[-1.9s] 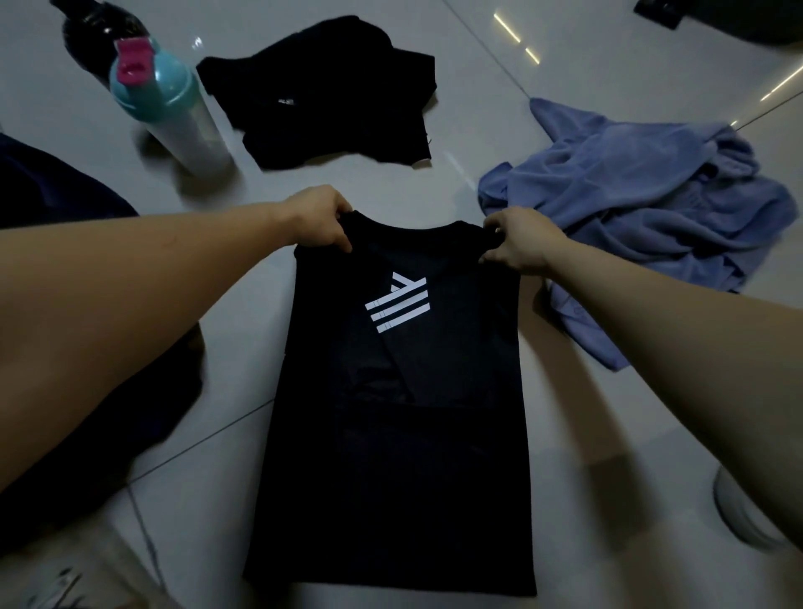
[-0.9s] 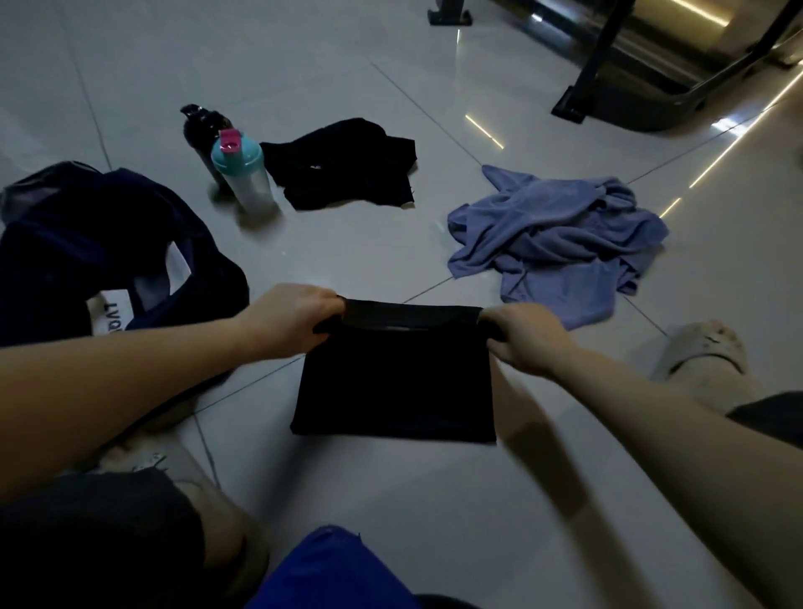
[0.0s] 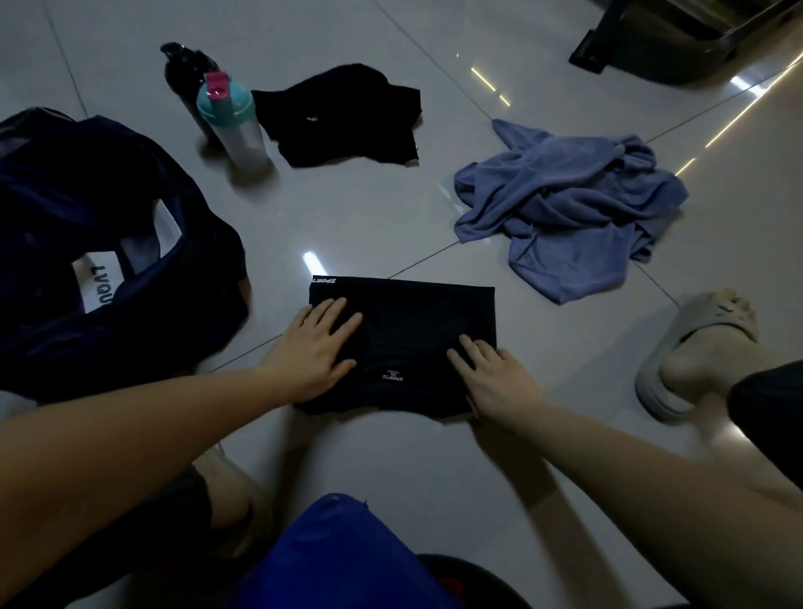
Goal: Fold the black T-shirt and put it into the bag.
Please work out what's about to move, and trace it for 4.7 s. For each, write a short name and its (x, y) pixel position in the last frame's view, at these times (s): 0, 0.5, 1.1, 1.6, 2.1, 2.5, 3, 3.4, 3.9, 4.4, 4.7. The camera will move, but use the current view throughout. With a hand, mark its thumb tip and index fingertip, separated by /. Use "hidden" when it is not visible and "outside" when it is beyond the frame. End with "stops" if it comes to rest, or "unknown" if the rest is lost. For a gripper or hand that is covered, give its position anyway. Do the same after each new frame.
black T-shirt with white stripes: (399, 347) (400, 348) (401, 343) (395, 355) (386, 348) (373, 303) (346, 171) (378, 242) (392, 354) (395, 336) (394, 334)
left hand: (354, 359)/(353, 317) (364, 321)/(346, 280) (367, 311)/(344, 269) (340, 367)/(298, 355) (318, 360)/(310, 354) (296, 286)/(293, 278) (283, 137)/(287, 136) (320, 256)/(320, 256) (337, 403)/(339, 397) (340, 305)/(341, 310) (328, 303)/(328, 317)
right hand: (468, 391)/(459, 355) (450, 329)/(455, 293) (448, 327)/(462, 290) (350, 289)/(353, 260) (349, 287)/(349, 280) (373, 237)/(375, 233) (391, 139)/(394, 128) (443, 243)/(430, 223) (470, 389)/(469, 379) (451, 307)/(441, 303) (444, 309)/(447, 311)

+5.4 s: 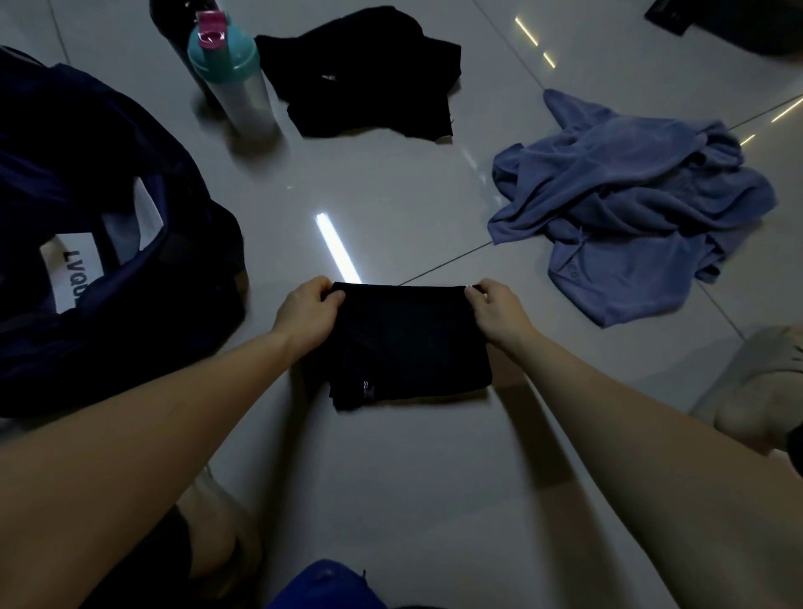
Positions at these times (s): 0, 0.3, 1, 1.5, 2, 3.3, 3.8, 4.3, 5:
black T-shirt with white stripes: (408, 343) (408, 342) (410, 345) (406, 344) (394, 353) (427, 352) (443, 348) (452, 357) (471, 366)
left hand: (338, 289)/(333, 307) (327, 287)/(322, 303) (395, 327)/(383, 291) (388, 321)/(365, 286) (369, 332)/(340, 325) (383, 381)/(389, 339) (414, 325)/(425, 324) (416, 307)/(398, 340) (465, 364)/(474, 326)
right hand: (469, 287)/(474, 307) (462, 282)/(471, 305) (426, 335)/(435, 295) (434, 323)/(448, 285) (434, 379)/(425, 340) (476, 387)/(453, 376) (472, 359)/(475, 344) (507, 340)/(501, 368) (510, 354)/(511, 382)

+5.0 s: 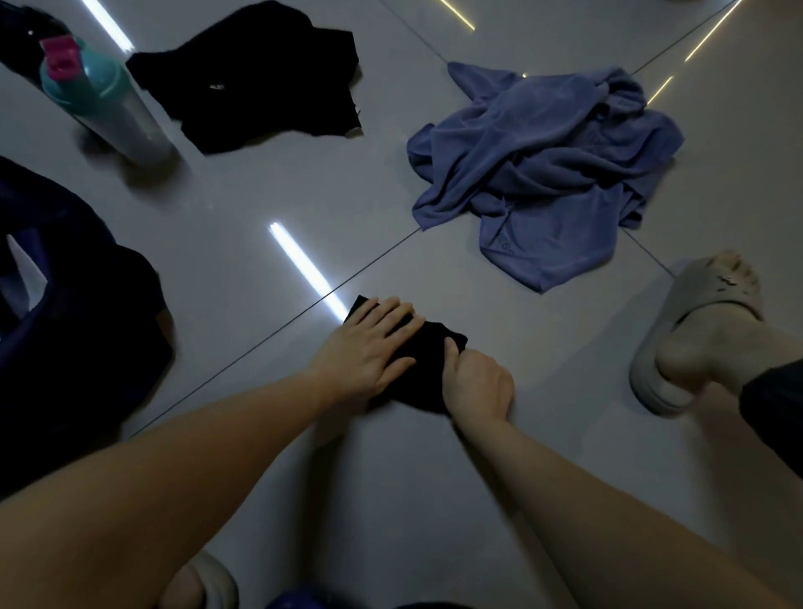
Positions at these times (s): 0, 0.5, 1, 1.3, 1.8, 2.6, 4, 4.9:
black T-shirt with white stripes: (418, 358) (403, 368) (407, 387) (407, 398) (399, 320) outside outside outside
navy duffel bag: (63, 320) (63, 320) (63, 320) (63, 320) (63, 320) (63, 320) (69, 322) (83, 321)
left hand: (410, 358)/(415, 317) (394, 379)/(403, 327) (404, 382)/(390, 348) (401, 397)/(393, 369) (411, 324)/(407, 300) (66, 323)/(122, 297) outside (22, 331)/outside
right hand: (453, 339)/(462, 365) (422, 371)/(431, 332) (429, 375)/(438, 333) (427, 375)/(476, 328) (405, 274)/(391, 272) (40, 185)/(56, 140) outside/(72, 334) (136, 328)/(136, 337)

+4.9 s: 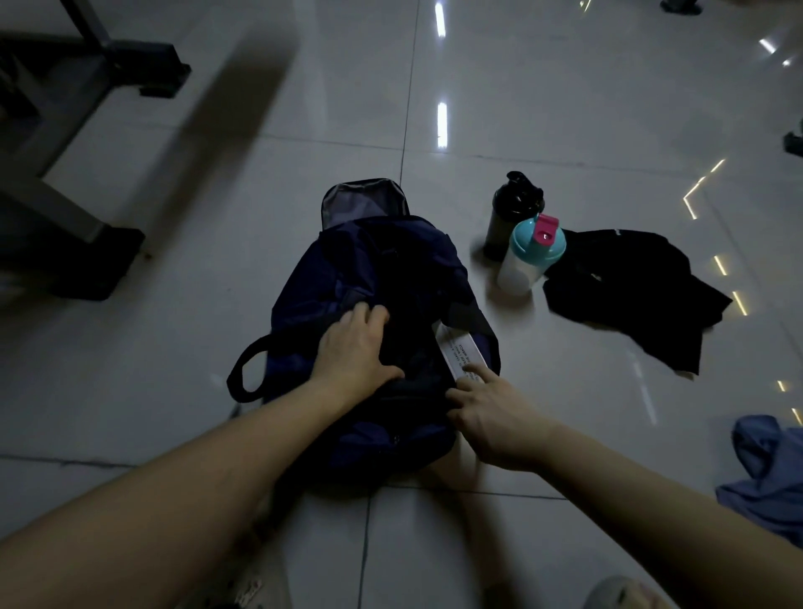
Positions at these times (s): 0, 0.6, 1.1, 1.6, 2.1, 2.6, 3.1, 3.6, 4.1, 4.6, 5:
black T-shirt with white stripes: (399, 358) (412, 382) (413, 384) (414, 393) (412, 378) (406, 375) (408, 381) (403, 363) (403, 365) (405, 364) (411, 378)
navy duffel bag: (374, 345) (380, 339) (381, 337) (397, 339) (392, 339) (393, 340) (391, 340) (384, 334) (391, 334) (386, 338) (382, 342)
left hand: (407, 372)/(388, 320) (417, 430)/(425, 370) (411, 430)/(424, 359) (408, 422)/(423, 360) (405, 416)/(433, 369) (415, 416)/(420, 363) (371, 412)/(358, 331) (326, 382)/(320, 349) (314, 333)/(310, 342) (365, 367)/(361, 333) (396, 439)/(371, 348)
right hand: (478, 432)/(467, 433) (477, 449)/(477, 446) (471, 377)/(488, 383) (508, 390)/(513, 401) (490, 408)/(496, 407) (492, 402)/(498, 402) (446, 352)/(441, 333) (384, 407)/(389, 364) (385, 371)/(392, 334) (395, 386)/(404, 365) (432, 420)/(455, 371)

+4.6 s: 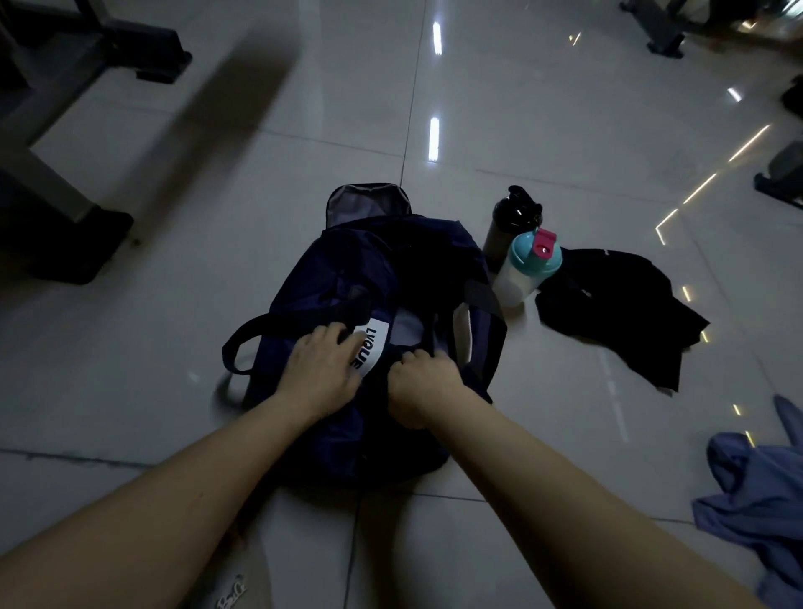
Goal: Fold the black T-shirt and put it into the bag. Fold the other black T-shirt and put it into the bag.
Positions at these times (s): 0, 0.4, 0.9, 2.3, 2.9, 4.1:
black T-shirt with small logo: (624, 309) (624, 309) (624, 309) (629, 331) outside outside
navy duffel bag: (376, 342) (379, 352) (452, 341) stops
left hand: (361, 368)/(358, 333) (391, 442)/(366, 349) (501, 374)/(478, 359) (617, 365)/(615, 367) outside outside
right hand: (392, 388)/(401, 367) (429, 424)/(451, 376) (570, 434)/(569, 408) (655, 415)/(652, 403) outside unknown

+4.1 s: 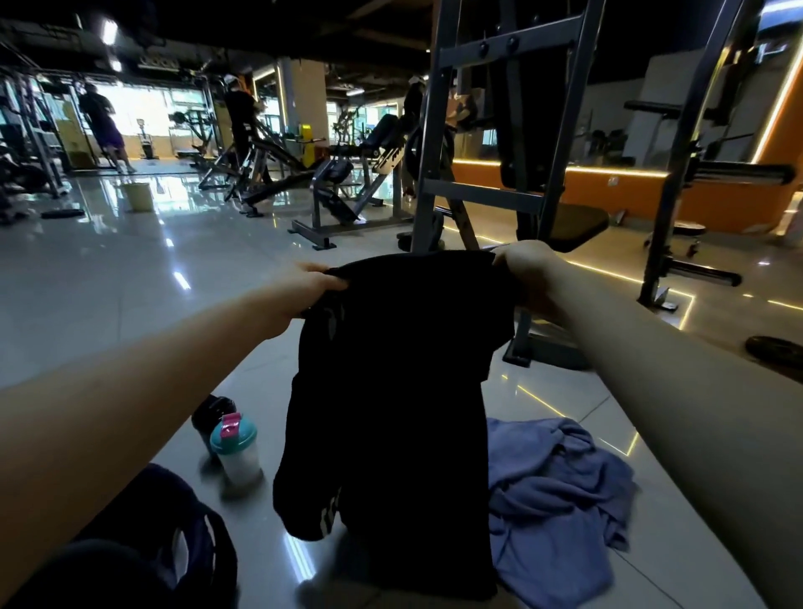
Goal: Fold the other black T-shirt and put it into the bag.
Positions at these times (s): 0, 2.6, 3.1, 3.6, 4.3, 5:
black T-shirt with small logo: (401, 414) (404, 481) (404, 555) outside (391, 604) outside
navy duffel bag: (157, 540) (157, 540) (157, 540) (157, 540) (157, 540) (99, 592)
left hand: (341, 286)/(348, 286) (169, 265)/(197, 262) unknown

